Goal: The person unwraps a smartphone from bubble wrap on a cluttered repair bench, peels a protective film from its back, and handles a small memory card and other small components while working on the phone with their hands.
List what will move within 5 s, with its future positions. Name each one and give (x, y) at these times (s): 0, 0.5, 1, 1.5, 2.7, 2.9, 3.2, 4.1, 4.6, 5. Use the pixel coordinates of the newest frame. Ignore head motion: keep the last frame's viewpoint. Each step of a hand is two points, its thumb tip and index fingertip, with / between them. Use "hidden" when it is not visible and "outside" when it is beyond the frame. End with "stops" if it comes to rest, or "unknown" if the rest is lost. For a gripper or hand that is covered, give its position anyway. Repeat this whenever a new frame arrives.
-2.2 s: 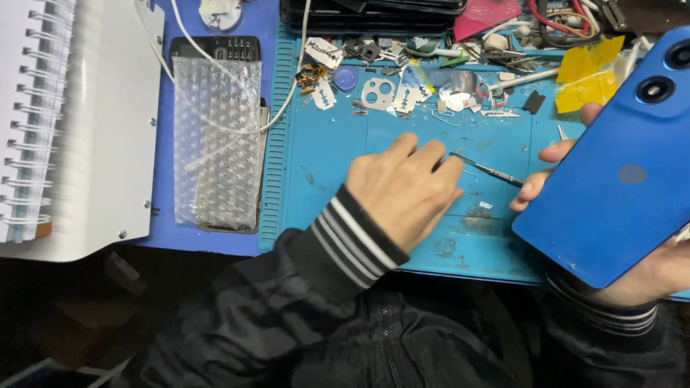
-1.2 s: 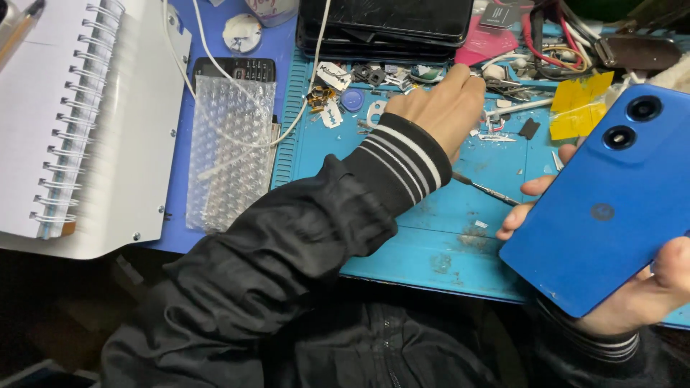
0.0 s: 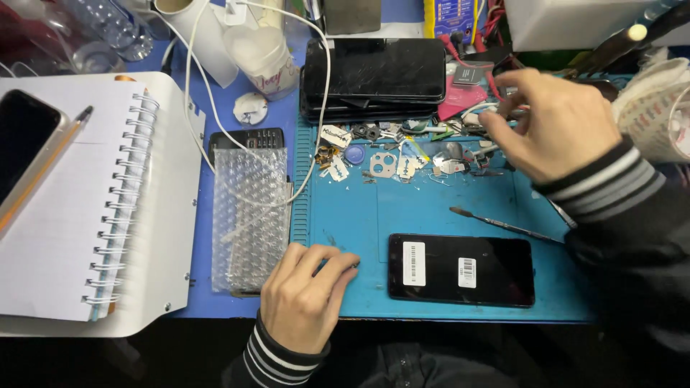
clear plastic case with black SD adapter: (469, 74) (478, 69) (400, 194) (347, 175) (386, 207) (387, 207) (372, 182) (391, 205) (386, 214) (398, 205)
small black microSD card: (355, 265) (358, 261) hidden hidden hidden hidden (348, 273) (348, 273) (361, 248) (373, 225)
left hand: (348, 270)/(352, 260) (340, 274)/(345, 263) (422, 237)/(402, 141) (374, 204)/(346, 126) (383, 226)/(386, 154) (382, 210)/(358, 141) (370, 190)/(336, 136) (337, 294)/(321, 268) (344, 280)/(338, 280) (334, 242)/(322, 223)
right hand: (489, 109)/(506, 76) (488, 87)/(504, 79) (426, 208)/(418, 179) outside (410, 212)/(402, 145) (409, 216)/(404, 136) (418, 217)/(403, 158) (404, 201)/(402, 182) (398, 212)/(395, 192) (411, 200)/(405, 181)

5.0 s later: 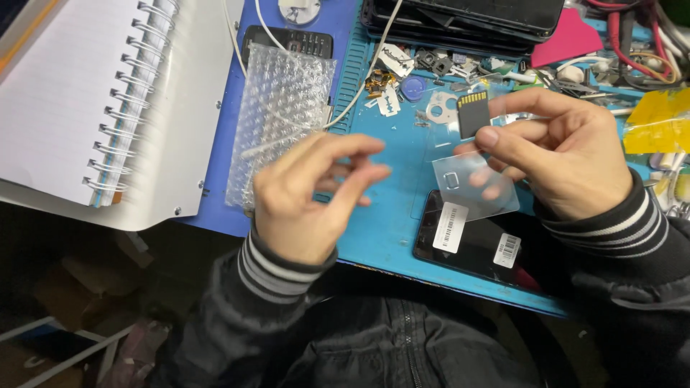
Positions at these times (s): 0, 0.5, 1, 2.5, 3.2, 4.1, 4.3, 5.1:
clear plastic case with black SD adapter: (471, 142) (489, 133) (492, 136) (498, 147) (497, 146) (497, 107) (492, 114) (479, 121)
small black microSD card: (438, 161) (486, 116) hidden hidden (472, 132) (468, 119) hidden hidden
left hand: (388, 172)/(381, 145) (470, 120)/(482, 100) (468, 128)/(483, 111) (470, 141)/(474, 97) (463, 142)/(469, 124) (455, 100)/(474, 101) (469, 136)/(454, 134) (463, 126)/(448, 124)
right hand: (488, 139)/(483, 115) (512, 129)/(507, 101) (519, 131)/(516, 108) (483, 148)/(477, 127) (482, 148)/(485, 108) (497, 123)/(512, 72) (493, 132)/(502, 92) (494, 132)/(503, 117)

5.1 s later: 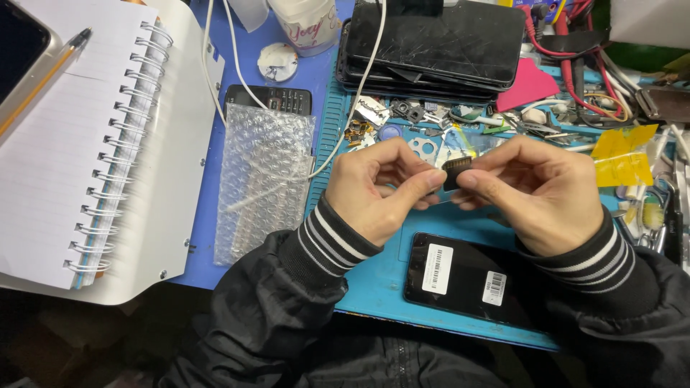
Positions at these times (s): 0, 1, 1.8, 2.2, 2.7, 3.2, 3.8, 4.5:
blue smartphone with barcode stickers on its screen: (483, 283) (483, 283) (483, 283) (483, 283) (487, 293) (514, 243) (417, 220) (403, 223)
clear plastic case with black SD adapter: (455, 172) (459, 158) (451, 36) stops
left hand: (439, 181)/(425, 181) (429, 173)/(430, 161) (390, 141)/(363, 103) (396, 141)/(375, 108) (406, 246)/(362, 174) (461, 292)/(438, 204) (425, 210)/(403, 169) (420, 214)/(388, 174)
right hand: (469, 182)/(475, 169) (476, 177)/(483, 142) (547, 80)/(543, 12) (524, 300)/(534, 241) (493, 326)/(504, 250) (485, 271)/(569, 206) (493, 273)/(496, 255) (473, 289)/(479, 282)

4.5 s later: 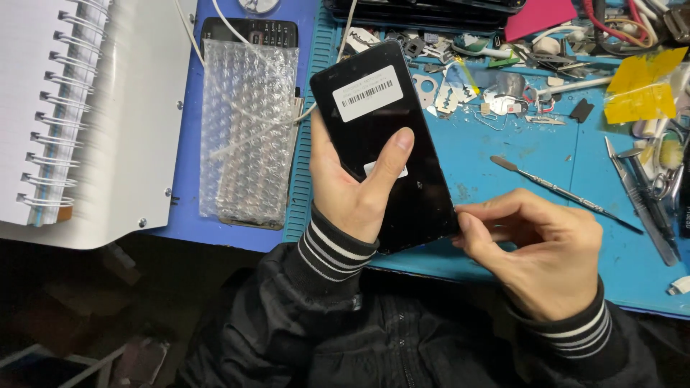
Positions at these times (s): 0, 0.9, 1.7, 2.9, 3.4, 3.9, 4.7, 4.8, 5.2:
blue smartphone with barcode stickers on its screen: (385, 148) (394, 170) (401, 178) (408, 178) (382, 144) (383, 146) (386, 136) stops
left hand: (406, 140)/(369, 92) (403, 133)/(366, 79) (412, 142)/(368, 86) (417, 149)/(373, 93) (391, 139)/(338, 75) (404, 142)/(363, 91) (408, 136)/(369, 89) (408, 135)/(367, 90) (405, 137)/(364, 92)
right hand: (463, 228)/(470, 220) (458, 226)/(463, 213) (470, 230)/(476, 215) (477, 228)/(486, 214) (464, 222)/(478, 209) (467, 216)/(482, 204) (470, 207)/(481, 197) (471, 203)/(482, 194) (466, 199)/(477, 190)

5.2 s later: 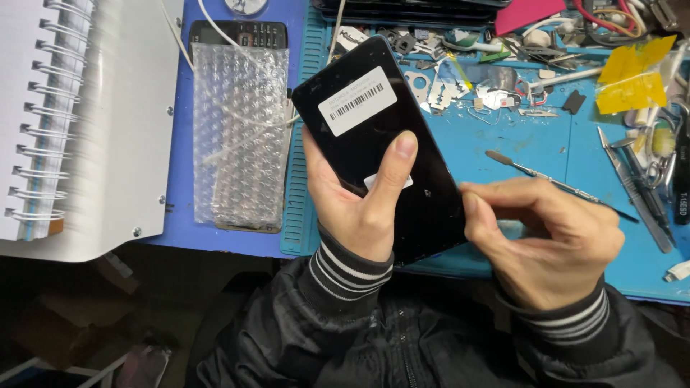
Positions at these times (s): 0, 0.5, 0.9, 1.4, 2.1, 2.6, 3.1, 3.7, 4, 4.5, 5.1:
left hand: (403, 145)/(357, 99) (398, 143)/(352, 98) (395, 142)/(348, 95) (397, 144)/(352, 98) (405, 144)/(357, 98) (399, 144)/(350, 95) (398, 143)/(344, 93) (405, 143)/(350, 93) (397, 141)/(342, 92) (402, 141)/(347, 91) (402, 133)/(351, 83)

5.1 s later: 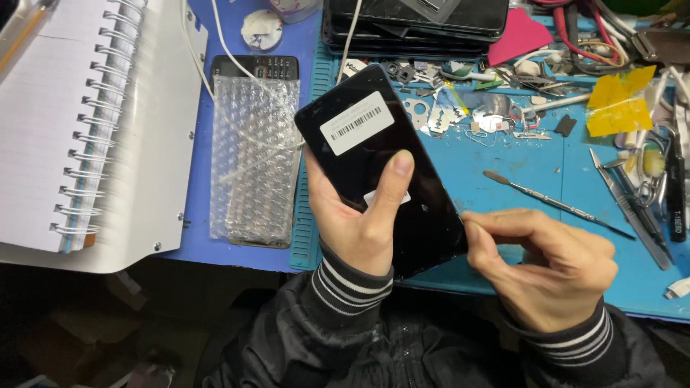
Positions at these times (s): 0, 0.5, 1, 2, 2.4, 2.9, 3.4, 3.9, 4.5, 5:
blue smartphone with barcode stickers on its screen: (382, 174) (385, 177) (383, 172) (392, 188) (391, 190) (386, 189) (391, 192) (388, 177) stops
right hand: (470, 227)/(482, 214) (468, 224)/(478, 213) (465, 221)/(477, 206) (472, 231)/(479, 216) (475, 238)/(480, 222) (472, 245)/(478, 226) (473, 241)/(479, 224) (468, 224)/(478, 211) (469, 227)/(480, 212) (471, 234)/(483, 217)

